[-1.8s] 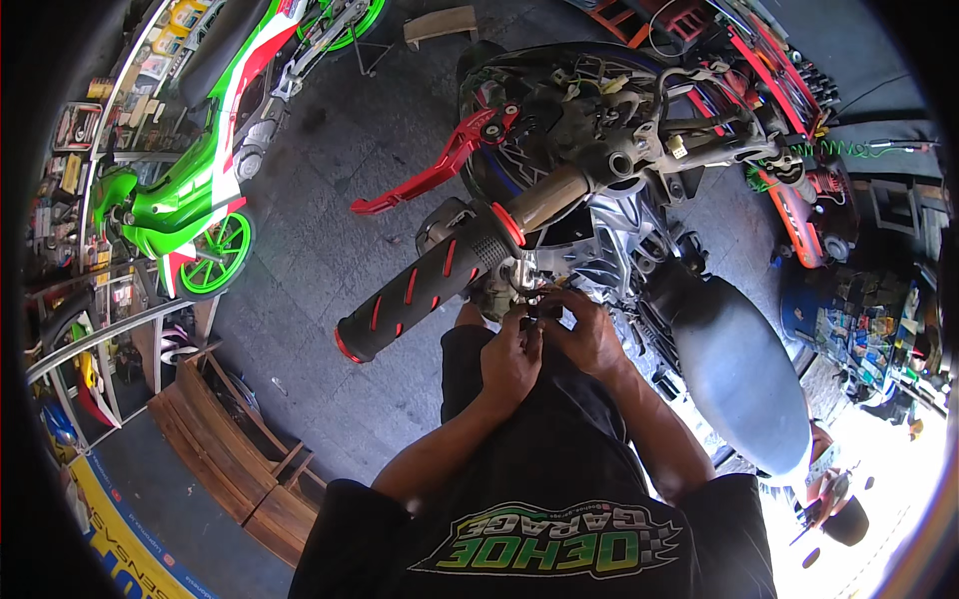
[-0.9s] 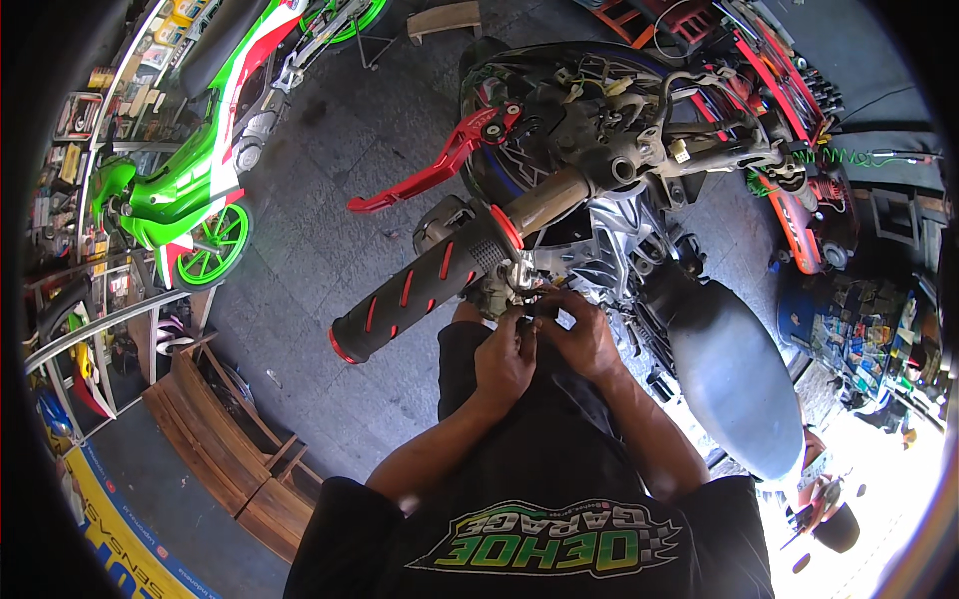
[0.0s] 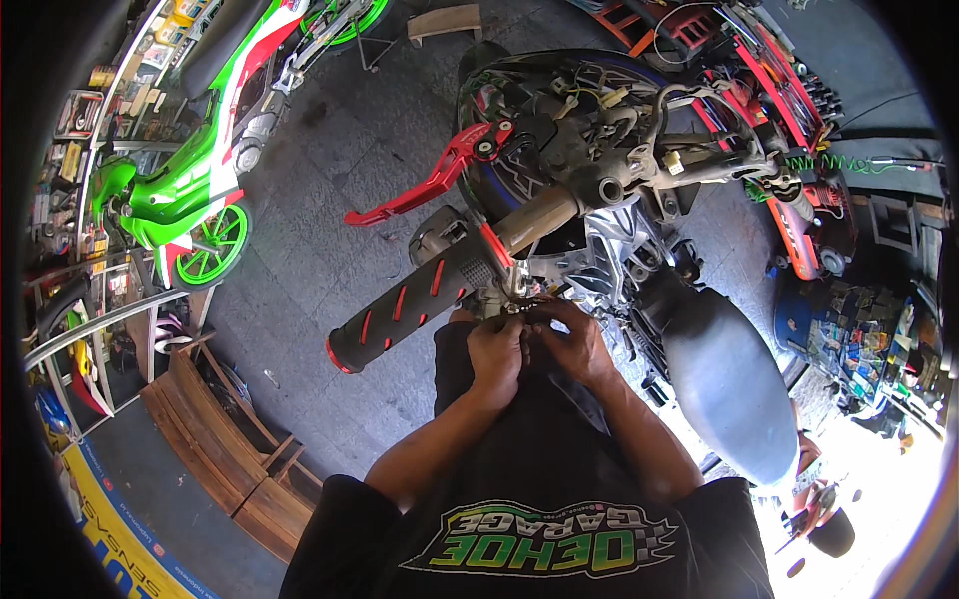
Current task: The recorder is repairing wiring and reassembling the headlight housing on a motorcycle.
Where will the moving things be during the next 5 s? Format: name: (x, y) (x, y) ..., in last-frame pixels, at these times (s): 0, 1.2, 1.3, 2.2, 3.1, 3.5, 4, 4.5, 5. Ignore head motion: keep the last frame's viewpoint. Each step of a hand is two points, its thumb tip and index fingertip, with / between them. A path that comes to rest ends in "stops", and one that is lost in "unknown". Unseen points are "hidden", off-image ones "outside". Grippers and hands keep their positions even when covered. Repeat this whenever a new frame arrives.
black electrical tape roll: hidden (538, 342) (538, 341) hidden (509, 329) (505, 316) (516, 312) (528, 319) (511, 318)
left hand: (521, 318)/(529, 326) (521, 323)/(529, 324) (521, 323)/(527, 323) (515, 323)/(521, 328) (528, 326)/(534, 329) (519, 325)/(521, 321) (508, 321)/(510, 311) (510, 305)/(506, 314) (501, 304)/(494, 307)
right hand: (540, 328)/(535, 311) (533, 318)/(524, 322) (532, 320)/(523, 322) (531, 322)/(517, 325) (527, 311)/(522, 319) (526, 316)/(511, 313) (528, 302)/(511, 305) (523, 312)/(513, 314) (506, 323)/(500, 310)

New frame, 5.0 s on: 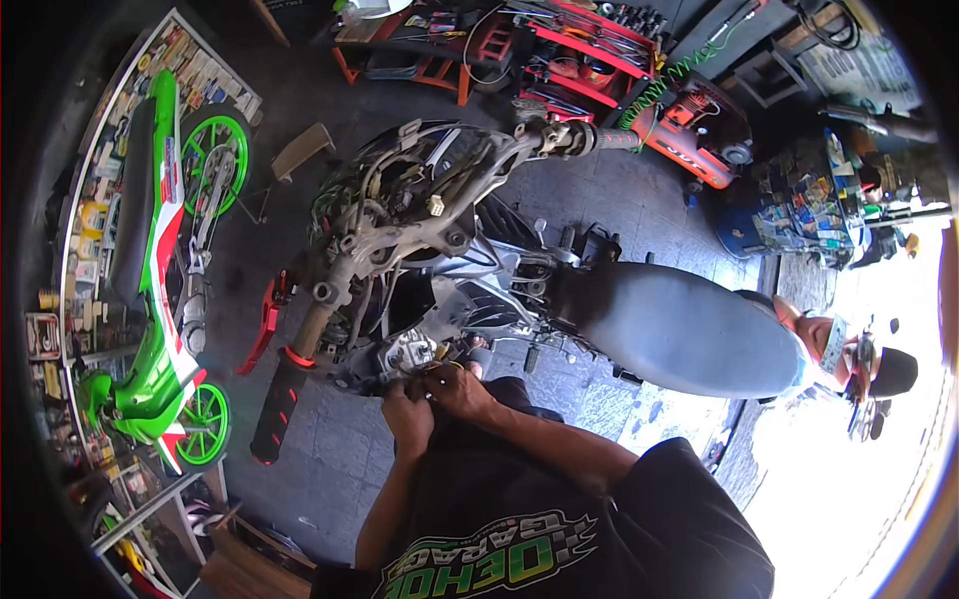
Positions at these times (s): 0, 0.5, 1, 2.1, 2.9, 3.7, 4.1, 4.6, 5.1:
black handlebar cover with instrument cluster: (414, 347) (406, 351) (403, 353) (400, 363) (405, 367) (404, 370) (404, 371) (395, 375) (395, 377)
black electrical tape roll: (421, 386) (655, 326) (671, 317) (678, 326) stops
left hand: (414, 379)/(413, 383) (414, 384)/(405, 383) (412, 394)/(400, 393) (385, 397)/(381, 394) (377, 371)/(371, 358) (379, 373)/(372, 355) (377, 374)/(372, 356) stops
right hand: (430, 391)/(420, 383) (644, 330)/(648, 323) (657, 306)/(669, 297) (410, 346)/(417, 335) (416, 346)/(413, 345) (412, 346)/(410, 344) (407, 353)/(408, 351) stops

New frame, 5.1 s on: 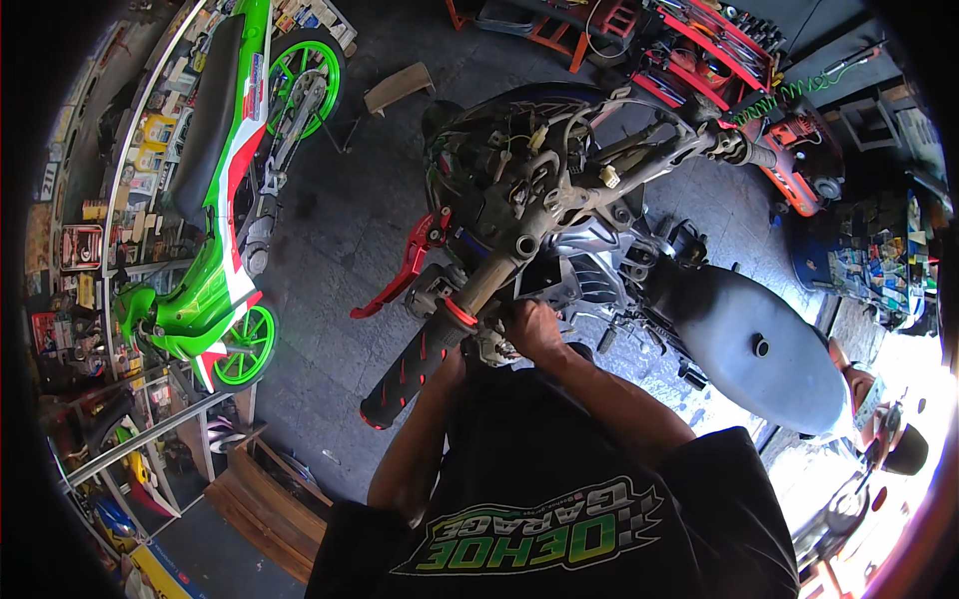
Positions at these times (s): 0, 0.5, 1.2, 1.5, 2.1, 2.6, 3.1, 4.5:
black handlebar cover with instrument cluster: (491, 335) (507, 334) (523, 327) (533, 339) (597, 337) (614, 346) (595, 323) (603, 313)
left hand: (468, 326)/(475, 313) (471, 339)/(474, 329) (454, 327)/(472, 315) (462, 334)/(489, 326) (486, 344)/(535, 343) (468, 334)/(515, 331) (447, 343)/(513, 341) (464, 344)/(477, 301)
right hand: (502, 314)/(503, 312) (533, 311)/(535, 310) (603, 353)/(598, 334) (623, 350)/(616, 341) (733, 349)/(698, 321) (751, 390)/(716, 327) (731, 357)/(707, 308) (715, 341)/(700, 294)

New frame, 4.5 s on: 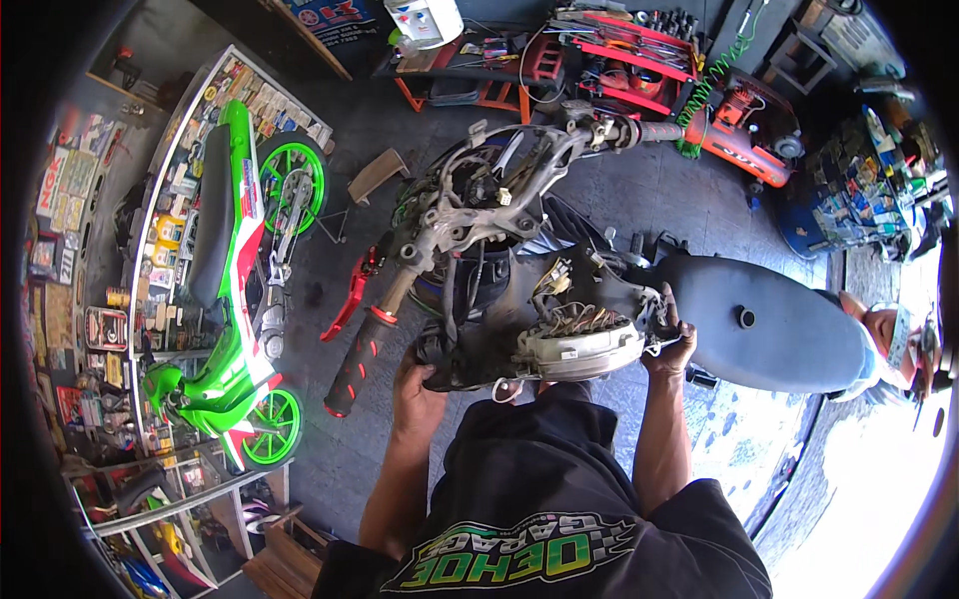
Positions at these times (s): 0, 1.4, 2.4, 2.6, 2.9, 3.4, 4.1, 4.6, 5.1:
black handlebar cover with instrument cluster: (554, 322) (550, 333) (608, 361) (610, 360) (590, 344) (561, 331) (560, 328) stops
motorcycle handlebar with black and red grips: (487, 222) (487, 222) (506, 227) (517, 227) (491, 229) (501, 223) stops
left hand: (428, 367)/(436, 332) (467, 364)/(464, 344) (441, 326)/(445, 318) (456, 295)/(458, 283) (462, 281)/(460, 276) (443, 264)/(445, 262) (433, 252)/(441, 253) (431, 254)/(433, 264) (430, 258)/(437, 262)
right hand: (685, 323)/(662, 285) (636, 328)/(609, 311) (647, 374)/(631, 345) (658, 381)/(641, 346) (659, 367)/(634, 344) (624, 370)/(603, 345) (603, 354)/(593, 336) (555, 329)/(568, 320) (438, 292)/(454, 267)

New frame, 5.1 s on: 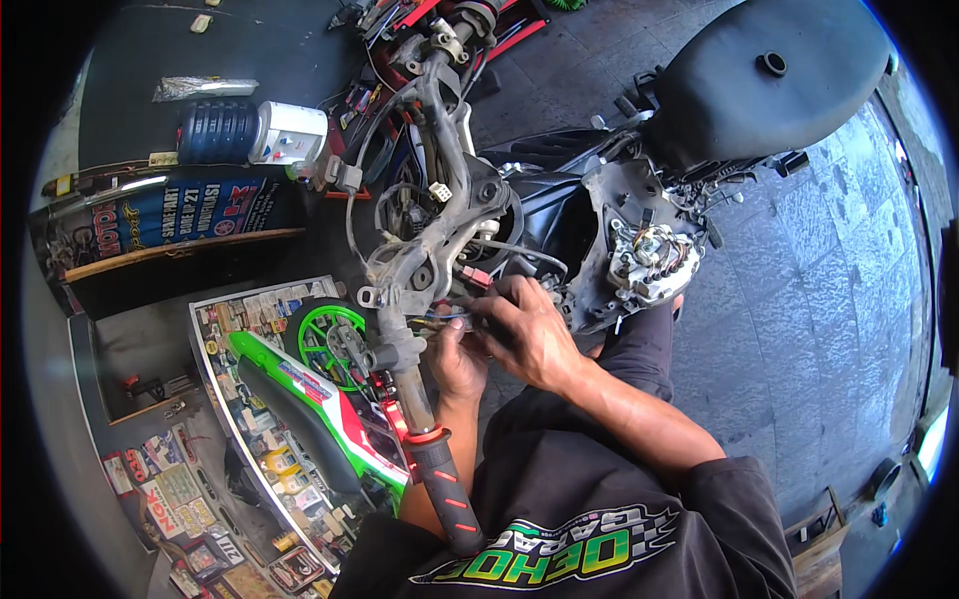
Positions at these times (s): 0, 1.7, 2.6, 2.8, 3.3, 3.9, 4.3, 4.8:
thin gray wire: (447, 319) (451, 322) (477, 335) (490, 347) (475, 393) (473, 393) (477, 390) (489, 388)
left hand: (451, 315)/(462, 311) (481, 292)/(485, 295) (435, 324)/(458, 307) (453, 346)/(454, 337) (505, 344)/(502, 341) (504, 344)/(497, 341) (504, 338)/(499, 335) (509, 337)/(500, 332)
right hand: (487, 337)/(477, 301) (511, 306)/(503, 285) (507, 323)/(504, 310) (519, 327)/(517, 315) (516, 317)/(521, 308) (504, 311)/(512, 327) (511, 299)/(516, 320) (506, 291)/(514, 302)

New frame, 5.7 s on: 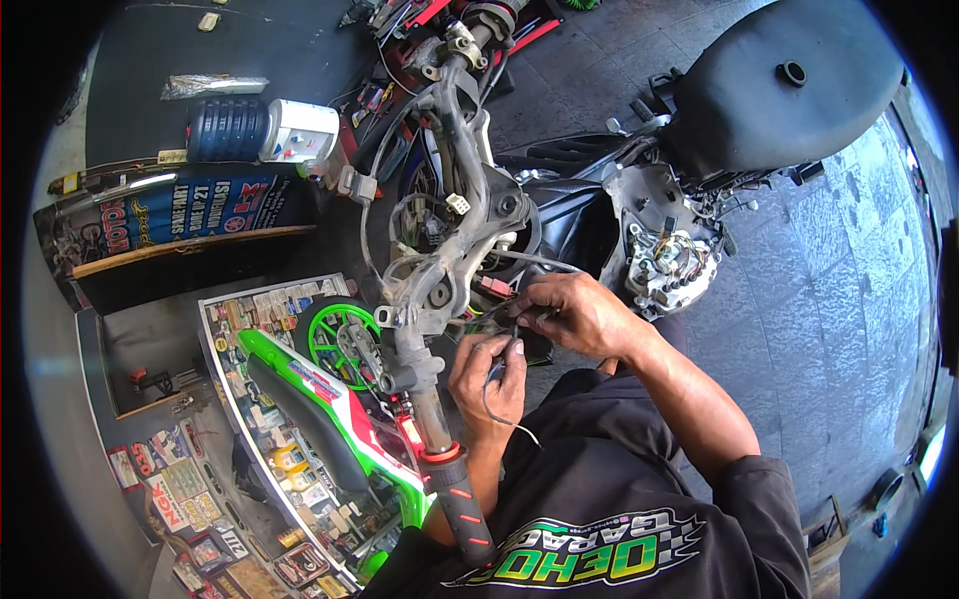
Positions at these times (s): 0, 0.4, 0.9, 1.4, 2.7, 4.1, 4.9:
thin gray wire: (485, 392) (481, 389) (475, 391) (492, 314) (475, 333) (500, 392) (557, 338)
left hand: (516, 345)/(507, 340) (515, 329)/(505, 315) (511, 331)/(506, 317) (500, 317)/(512, 308) (473, 334)/(479, 322) (522, 386)/(514, 362) (542, 360)/(547, 378)
right hand: (532, 326)/(515, 311) (528, 324)/(515, 301) (538, 331)/(529, 311) (525, 335)/(534, 320) (546, 425)/(552, 392) (506, 392)/(500, 374) (563, 329)/(542, 347)

